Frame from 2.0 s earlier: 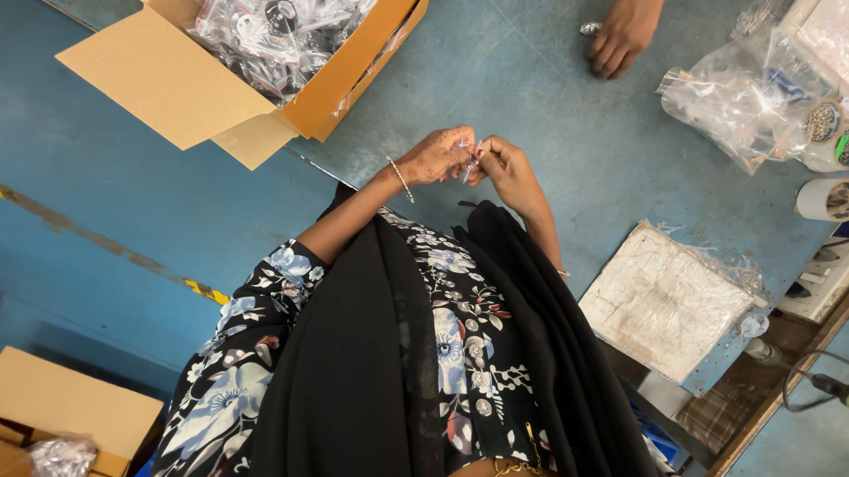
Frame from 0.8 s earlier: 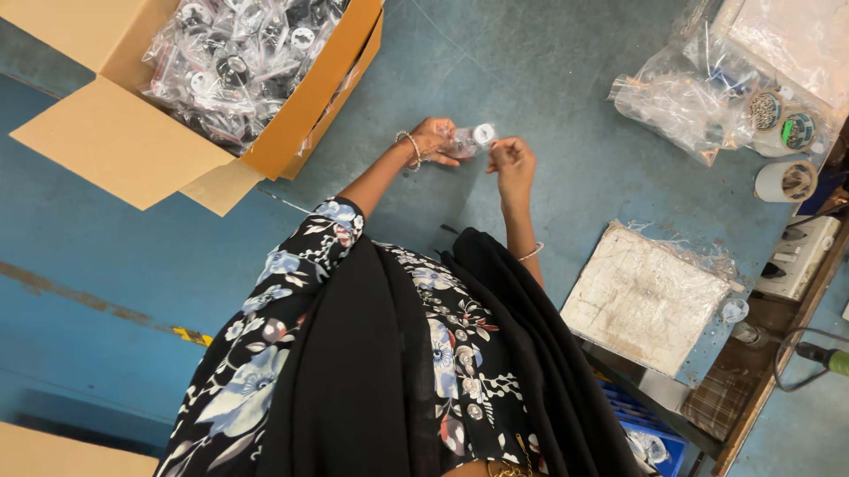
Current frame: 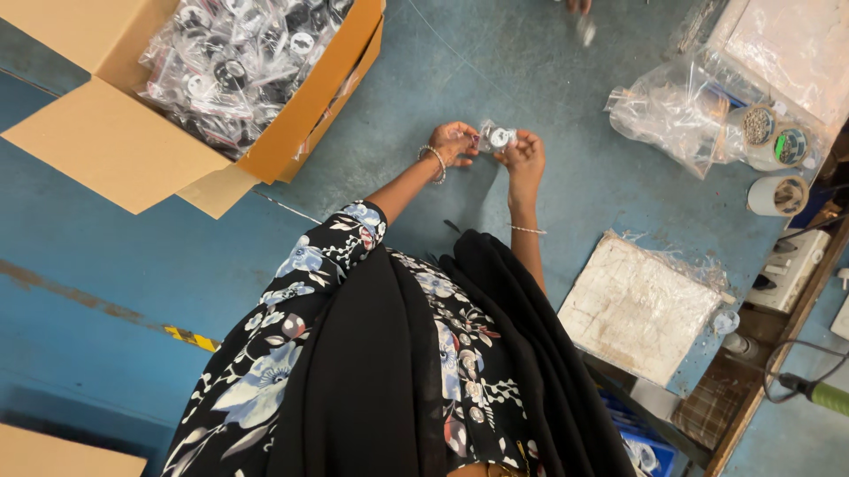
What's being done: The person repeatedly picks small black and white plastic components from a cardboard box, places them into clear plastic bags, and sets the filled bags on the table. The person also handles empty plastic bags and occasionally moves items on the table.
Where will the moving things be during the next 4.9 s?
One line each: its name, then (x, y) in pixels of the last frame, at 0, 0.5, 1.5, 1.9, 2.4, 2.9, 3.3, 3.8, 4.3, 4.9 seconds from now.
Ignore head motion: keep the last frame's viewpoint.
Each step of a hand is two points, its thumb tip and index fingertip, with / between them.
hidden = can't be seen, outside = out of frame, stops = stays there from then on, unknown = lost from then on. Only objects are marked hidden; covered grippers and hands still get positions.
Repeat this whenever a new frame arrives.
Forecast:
small clear zip bag: (495, 138) (490, 142) (499, 142) (513, 141) (477, 129) (356, 178) (325, 180) hidden hidden hidden
small clear zip bag: hidden hidden hidden hidden hidden hidden (297, 56) (423, 231) (410, 210) (403, 208)
white plastic disc: (499, 136) (498, 141) (506, 142) (498, 137) (491, 148) (481, 163) stops
left hand: (477, 139)/(479, 135) (473, 138)/(479, 135) (484, 137)/(484, 138) (471, 125)/(471, 124) (478, 115)/(478, 127) (363, 160)/(363, 166) (333, 181)/(332, 184) (403, 225)/(410, 220) (410, 223)/(406, 221) (404, 215)/(399, 213)
right hand: (511, 144)/(515, 136) (511, 142)/(510, 141) (520, 146)/(518, 146) (532, 144)/(531, 145) (492, 139)/(489, 138) (313, 72)/(282, 41) (305, 49)/(309, 43) (418, 224)/(424, 214) (409, 217)/(409, 218) (416, 216)/(403, 213)

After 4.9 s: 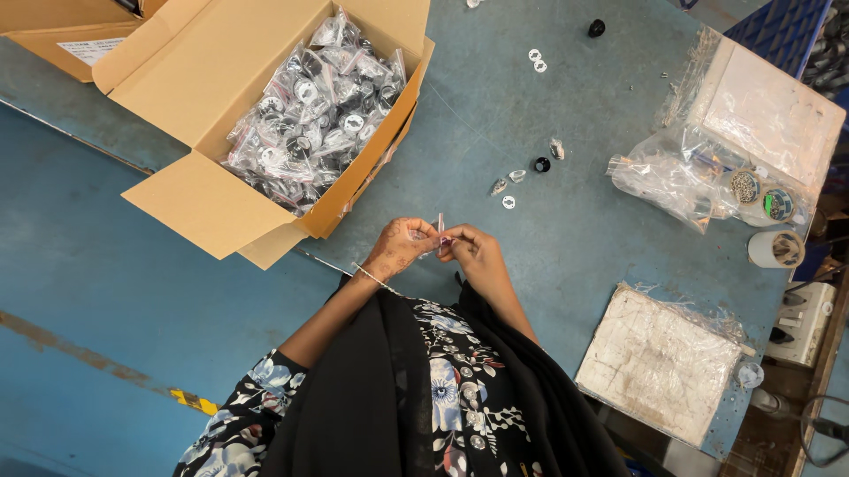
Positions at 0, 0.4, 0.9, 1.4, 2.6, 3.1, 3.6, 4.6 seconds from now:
small clear zip bag: (440, 235) (442, 235) (443, 234) (448, 234) (458, 242) (495, 215) (534, 165) (525, 183)
left hand: (442, 241)/(436, 240) (438, 239)/(439, 241) (438, 240)/(440, 240) (448, 244)/(440, 245) (455, 239)/(440, 225) (493, 204)/(495, 202) (465, 179)/(467, 178) (519, 176)/(516, 176)
right hand: (453, 241)/(441, 239) (458, 246)/(444, 238) (456, 243)/(444, 237) (452, 234)/(448, 240) (464, 245)/(468, 251) (511, 223)/(503, 219) (538, 173)/(540, 177) (549, 182)/(545, 183)

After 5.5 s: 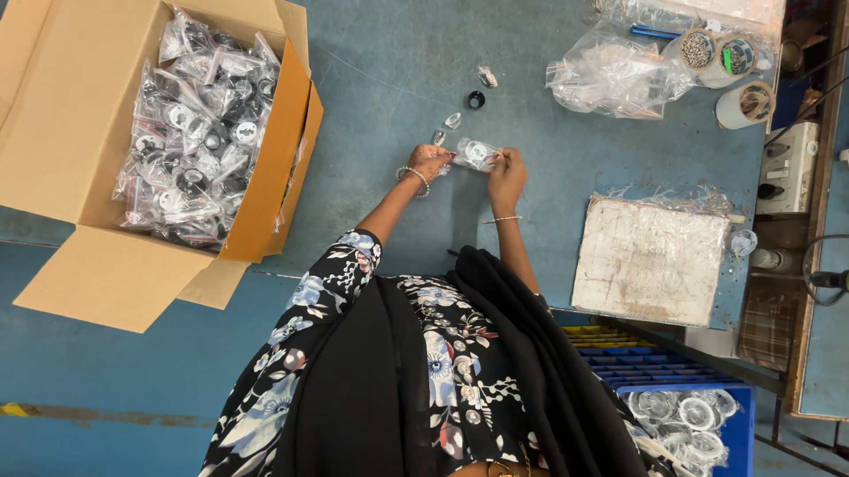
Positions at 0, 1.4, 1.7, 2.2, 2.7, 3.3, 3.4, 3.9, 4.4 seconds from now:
small clear zip bag: (475, 155) (453, 152) (390, 137) (191, 216) hidden hidden hidden hidden hidden
small clear zip bag: hidden hidden hidden hidden (129, 204) (324, 266) (340, 271) (342, 256) (343, 255)
left hand: (457, 153)/(457, 155) (436, 130)/(446, 142) (375, 103)/(405, 114) (160, 188)/(161, 184) (84, 268)/(94, 260) (311, 264)/(311, 253) (323, 269)/(328, 259) (342, 254)/(345, 253) (344, 261)/(347, 261)
right hand: (500, 152)/(497, 155) (475, 146)/(474, 148) (392, 151)/(400, 147) (172, 165)/(160, 150) (128, 212)/(98, 185) (321, 283)/(316, 273) (340, 284)/(333, 275) (350, 264)/(348, 259) (348, 256)/(341, 259)

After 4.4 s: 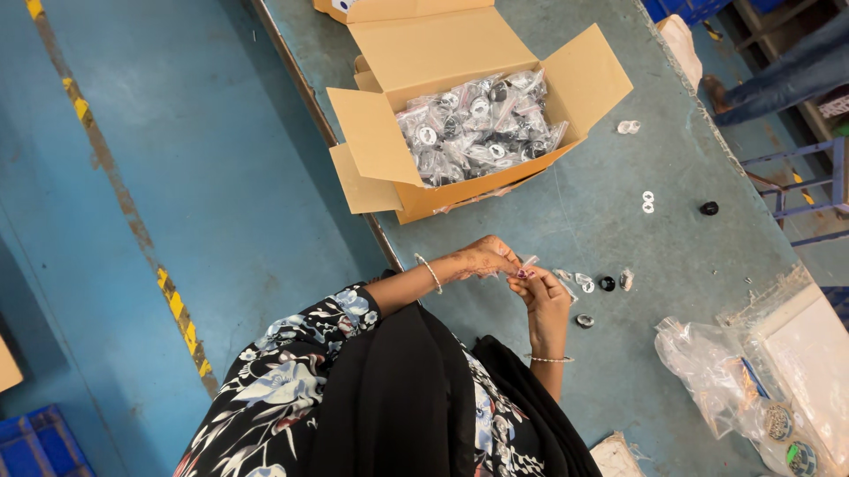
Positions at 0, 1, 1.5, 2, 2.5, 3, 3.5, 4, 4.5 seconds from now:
small clear zip bag: (525, 269) (527, 271) (541, 283) (546, 297) (553, 295) (537, 289) (559, 291) (566, 292) (547, 277)
black plastic ring: hidden hidden hidden hidden hidden hidden (572, 297) (575, 299) (581, 318)
left hand: (520, 273)/(516, 274) (526, 265)/(515, 280) (538, 288)/(532, 281) (547, 293)/(542, 298) (548, 298)/(543, 287) (537, 280)/(544, 282) (556, 283)/(555, 282) (554, 291)/(562, 289) (550, 279)/(545, 276)
right hand: (533, 273)/(523, 270) (539, 274)/(532, 272) (549, 287)/(543, 287) (561, 296)/(550, 300) (558, 301)/(552, 309) (559, 314)/(551, 302) (569, 314)/(569, 308) (564, 307)/(561, 308) (586, 325)/(581, 325)

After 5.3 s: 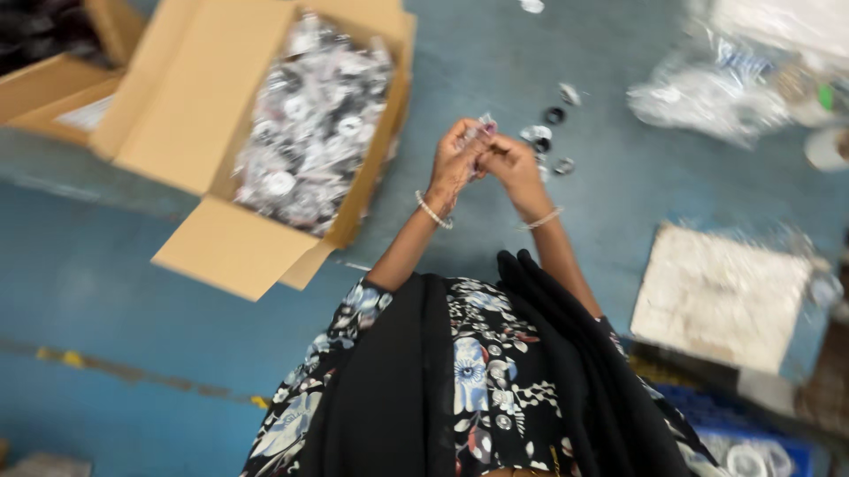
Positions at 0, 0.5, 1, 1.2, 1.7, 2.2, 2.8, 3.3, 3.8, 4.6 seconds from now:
small clear zip bag: (478, 131) (246, 178) (413, 176) (441, 199) (463, 192) (461, 191) hidden hidden hidden hidden
small clear zip bag: hidden (328, 131) (455, 202) (474, 225) (484, 203) (488, 196) (483, 196) (481, 190) (475, 193) (472, 196)
left hand: (486, 127)/(487, 128) (237, 160)/(218, 150) (432, 183)/(435, 177) (458, 210)/(457, 205) (480, 202)/(477, 201) (476, 202)/(477, 203) (484, 207)/(476, 206) (486, 206)/(483, 202) (486, 202)/(478, 201) (475, 200)/(476, 202)
right hand: (481, 157)/(474, 150) (340, 123)/(339, 114) (451, 183)/(453, 183) (474, 206)/(474, 204) (486, 216)/(489, 189) (487, 212)/(496, 191) (494, 203)/(501, 197) (492, 197)/(494, 198) (487, 199)/(481, 202) (488, 205)/(482, 198)

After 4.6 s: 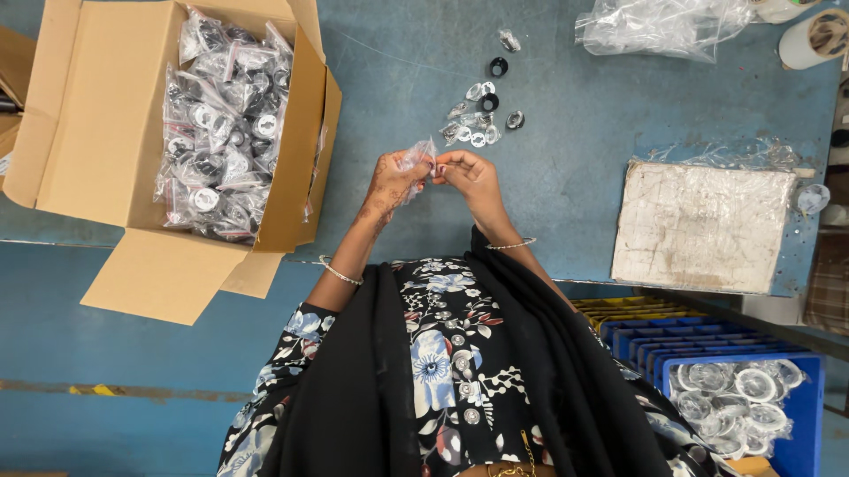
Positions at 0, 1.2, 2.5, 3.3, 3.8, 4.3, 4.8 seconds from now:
small clear zip bag: (426, 160) (423, 165) (434, 179) (435, 166) (457, 133) (469, 118) (464, 114)
left hand: (430, 164)/(433, 166) (428, 158)/(432, 168) (438, 190)/(429, 193) (434, 164)/(423, 158) (439, 136)/(441, 136) (444, 110)/(443, 111) (465, 112)/(461, 108)
right hand: (443, 167)/(436, 161) (450, 160)/(445, 164) (449, 173)/(445, 183) (442, 174)/(448, 175) (477, 143)/(470, 141) (486, 114)/(489, 114) (474, 117)/(473, 111)

